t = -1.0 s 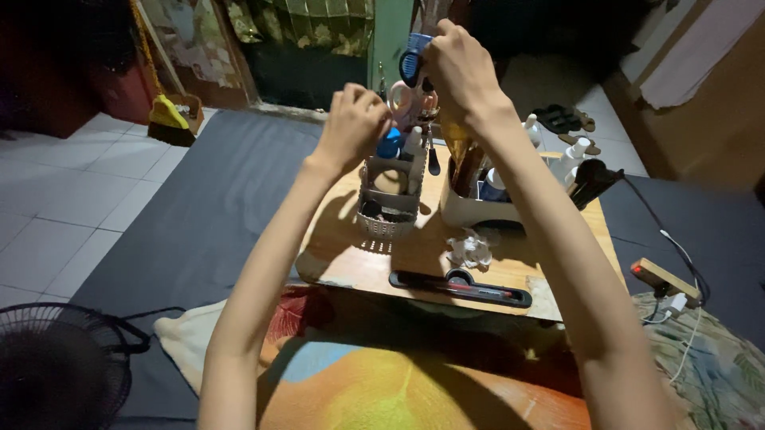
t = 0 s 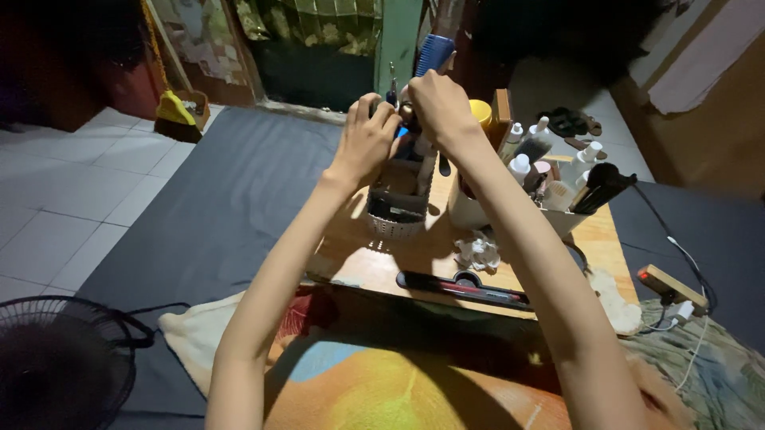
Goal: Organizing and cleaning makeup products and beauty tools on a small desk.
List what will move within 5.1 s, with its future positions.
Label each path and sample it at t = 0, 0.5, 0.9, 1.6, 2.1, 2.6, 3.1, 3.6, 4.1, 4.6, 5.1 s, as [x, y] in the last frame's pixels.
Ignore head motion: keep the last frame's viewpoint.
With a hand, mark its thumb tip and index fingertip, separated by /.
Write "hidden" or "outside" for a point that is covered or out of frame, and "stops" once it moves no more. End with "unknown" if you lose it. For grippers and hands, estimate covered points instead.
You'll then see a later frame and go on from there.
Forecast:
left hand: [400, 137]/[398, 119] [398, 139]/[406, 112] [405, 142]/[410, 116] [406, 141]/[411, 118] [407, 95]/[405, 90] [410, 106]/[420, 83] [413, 101]/[413, 96] [404, 107]/[404, 107] [412, 117]/[428, 108] [419, 90]/[417, 69] [434, 47]/[408, 24]
right hand: [421, 102]/[418, 100] [428, 84]/[436, 77] [427, 84]/[431, 70] [439, 73]/[444, 64] [433, 86]/[439, 73] [435, 88]/[436, 75] [424, 94]/[439, 78] [429, 76]/[449, 71] [435, 82]/[448, 74] [477, 61]/[465, 30] [568, 101]/[580, 76]

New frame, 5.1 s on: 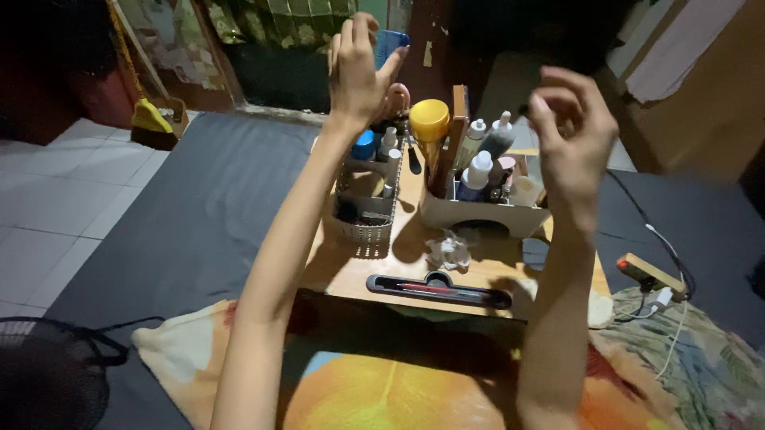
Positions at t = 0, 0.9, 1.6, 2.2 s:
left hand: [403, 49]/[375, 27] [389, 53]/[368, 28] [383, 25]/[380, 19] [394, 32]/[389, 9]
right hand: [535, 99]/[545, 73] [597, 191]/[602, 175] [558, 196]/[558, 180] [561, 196]/[559, 181]

